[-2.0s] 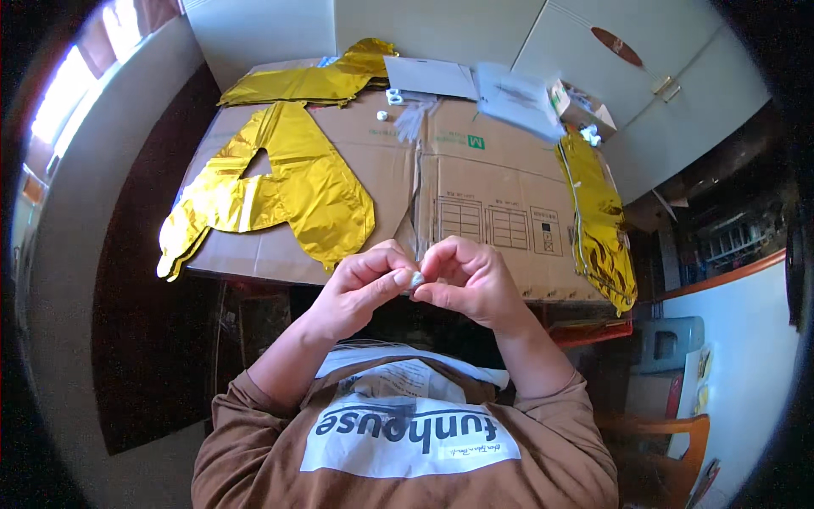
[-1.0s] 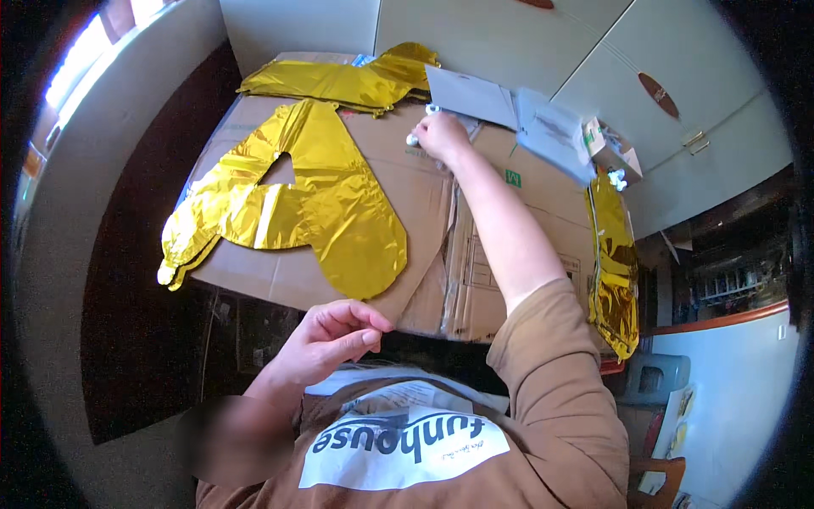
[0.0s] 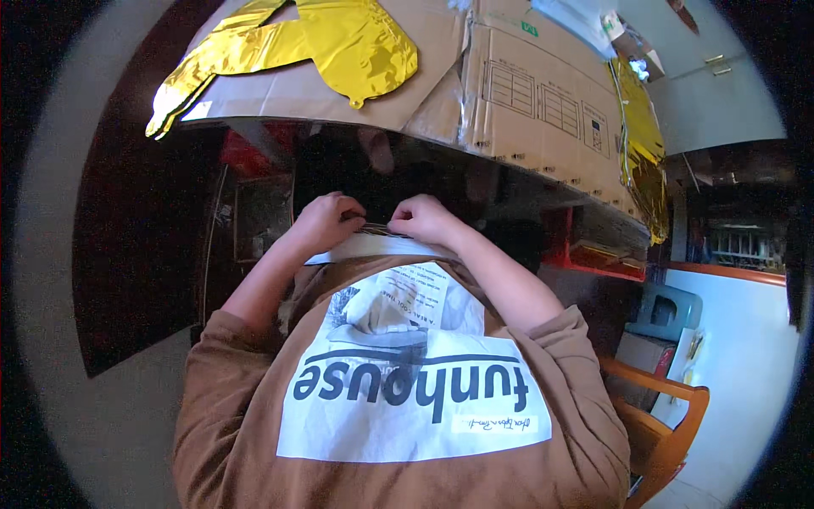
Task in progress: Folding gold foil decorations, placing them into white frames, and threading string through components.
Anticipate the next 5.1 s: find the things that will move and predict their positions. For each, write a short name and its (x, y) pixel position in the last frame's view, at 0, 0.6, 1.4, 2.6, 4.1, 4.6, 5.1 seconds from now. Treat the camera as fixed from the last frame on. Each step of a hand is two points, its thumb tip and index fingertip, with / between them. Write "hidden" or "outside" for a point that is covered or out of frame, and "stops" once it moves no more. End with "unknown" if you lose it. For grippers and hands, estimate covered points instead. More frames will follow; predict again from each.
white ribbon coil: hidden (390, 188) (421, 129) (396, 31) (503, 102) (480, 54) (463, 29)
left hand: (361, 223)/(360, 215) (386, 210)/(378, 203) (402, 75)/(420, 60) (444, 71)/(461, 66) (461, 96)/(470, 92) (467, 79)/(471, 81) (465, 64)/(476, 66)
right hand: (392, 228)/(395, 225) (395, 193)/(387, 192) (426, 207)/(431, 198) (491, 132)/(494, 139) (511, 91)/(505, 95) (507, 111)/(505, 121) (502, 116)/(505, 119)

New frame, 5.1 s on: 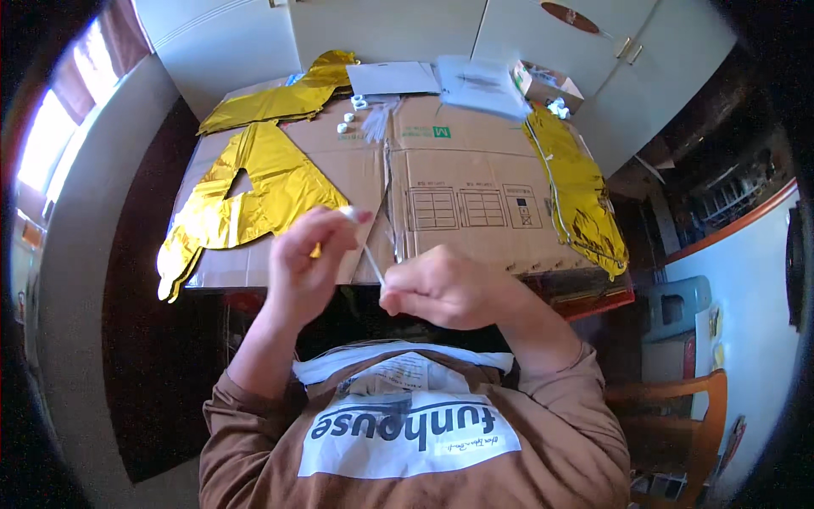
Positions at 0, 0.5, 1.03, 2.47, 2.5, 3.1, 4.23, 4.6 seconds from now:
white ribbon coil: (352, 219) (358, 218) (359, 225) (397, 249) (397, 252) (400, 271) stops
left hand: (363, 247)/(372, 243) (370, 241)/(388, 239) (373, 247)/(393, 239) (382, 268)/(399, 260) (384, 271)/(401, 265) (400, 282)/(409, 278) (378, 270)/(402, 271) (411, 286)/(404, 283)
right hand: (394, 283)/(402, 278) (397, 277)/(405, 278) (395, 264)/(404, 268) (410, 265)/(432, 255) (411, 267)/(434, 255) (420, 280)/(415, 267) (411, 283)/(405, 259) (411, 283)/(410, 259)

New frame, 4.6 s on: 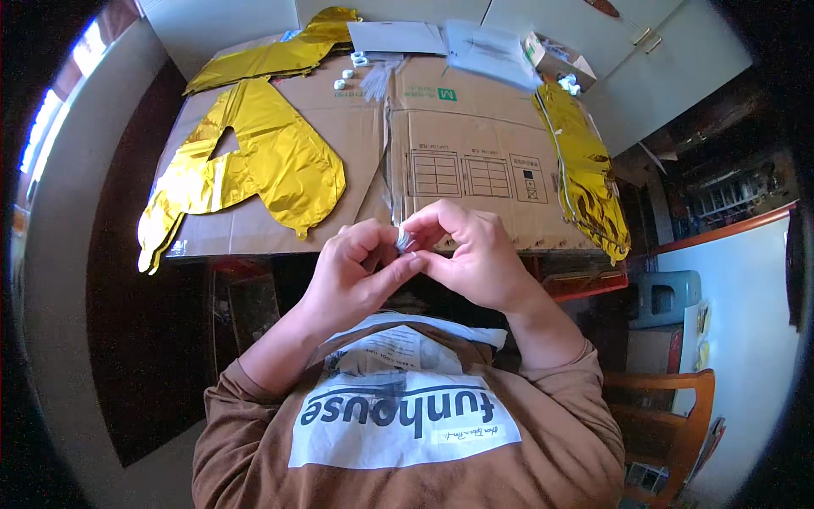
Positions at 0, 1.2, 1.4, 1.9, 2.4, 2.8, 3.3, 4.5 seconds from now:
white ribbon coil: (404, 241) (410, 250) (410, 256) (403, 241) (396, 232) (404, 241) (382, 226) (335, 67)
left hand: (412, 259)/(403, 255) (410, 264)/(404, 257) (409, 266)/(406, 255) (401, 249)/(407, 247) (392, 244)/(397, 243) (401, 255)/(395, 247) (385, 236)/(388, 229) (303, 279)/(310, 270)
right hand: (412, 255)/(412, 229) (419, 269)/(430, 246) (425, 264)/(432, 247) (420, 253)/(419, 232) (405, 254)/(408, 230) (406, 254)/(417, 232) (387, 226)/(395, 216) (418, 83)/(421, 87)

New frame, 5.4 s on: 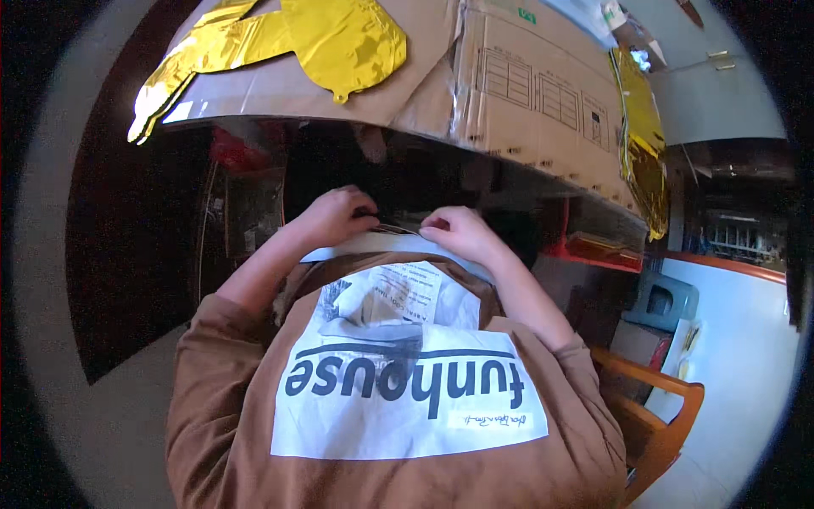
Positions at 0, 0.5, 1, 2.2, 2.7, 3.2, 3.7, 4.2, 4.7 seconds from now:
white ribbon coil: (399, 229) (407, 210) (388, 175) (400, 88) (449, 170) (471, 172) (486, 161) (476, 139) (452, 148)
left hand: (373, 222)/(371, 213) (397, 216)/(397, 210) (379, 185)/(367, 183) (395, 107)/(405, 106) (432, 185)/(438, 179) (420, 163)/(427, 159) (437, 144)/(453, 134) (439, 133)/(453, 125) (440, 146)/(468, 132)
right hand: (425, 234)/(428, 229) (412, 208)/(415, 206) (400, 188)/(380, 197) (436, 208)/(440, 206) (464, 140)/(469, 147) (489, 135)/(485, 139) (479, 144)/(481, 149) (500, 121)/(496, 125) (458, 100)/(463, 121)

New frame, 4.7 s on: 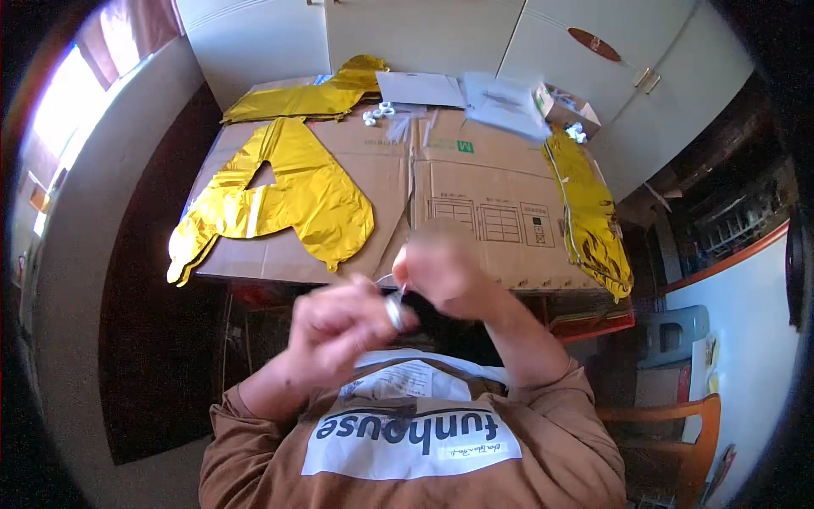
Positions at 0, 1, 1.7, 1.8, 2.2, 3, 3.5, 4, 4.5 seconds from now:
white ribbon coil: (396, 312) (391, 254) (423, 289) (378, 230) (433, 292) (420, 278) (421, 266) (416, 278) (413, 278)
left hand: (384, 317)/(397, 306) (397, 286)/(401, 281) (409, 291)/(413, 291) (384, 258)/(392, 258) (410, 287)/(418, 288) (400, 277)/(410, 272) (409, 271)/(426, 268) (400, 279)/(416, 279) (405, 293)/(415, 284)
right hand: (396, 278)/(406, 286) (417, 300)/(424, 300) (425, 255)/(429, 262) (413, 286)/(416, 292) (426, 252)/(426, 262) (420, 272)/(423, 273) (439, 263)/(438, 261) (431, 281)/(423, 264) (424, 290)/(432, 282)

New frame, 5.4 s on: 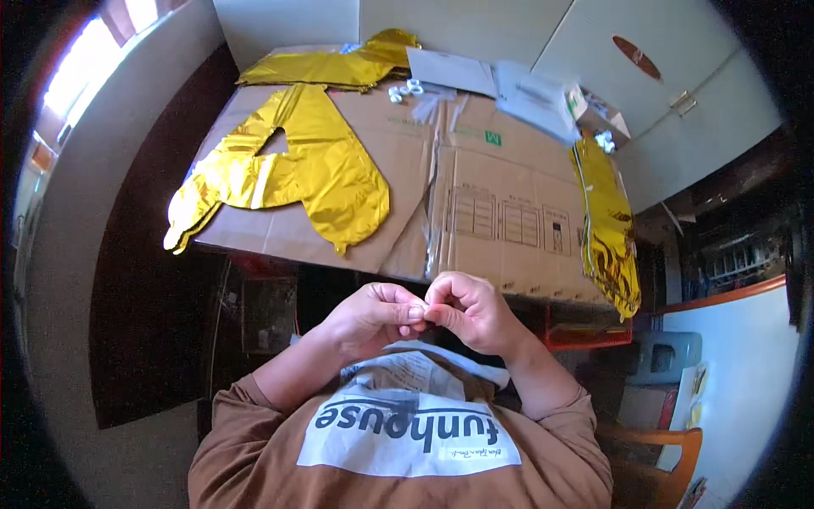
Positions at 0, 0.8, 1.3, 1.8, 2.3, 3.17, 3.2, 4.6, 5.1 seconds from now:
white ribbon coil: (418, 308) (395, 89) hidden hidden hidden (391, 88) stops
white ribbon strand: hidden hidden hidden (384, 340) (380, 337) (370, 341) (372, 350) (372, 247) (378, 249)
left hand: (417, 305)/(421, 307) (345, 288)/(355, 279) (342, 330)/(342, 324) (358, 343)/(359, 338) (358, 333)/(358, 329) (349, 345)/(351, 348) (352, 345)/(355, 349) (372, 292)/(381, 288) (393, 289)/(402, 289)
right hand: (426, 310)/(435, 306) (402, 91)/(408, 98) (420, 337)/(422, 333) (411, 344)/(413, 340) (396, 340)/(399, 334) (381, 325)/(385, 327) (382, 329)/(385, 329) (414, 322)/(420, 318) (420, 311)/(427, 313)

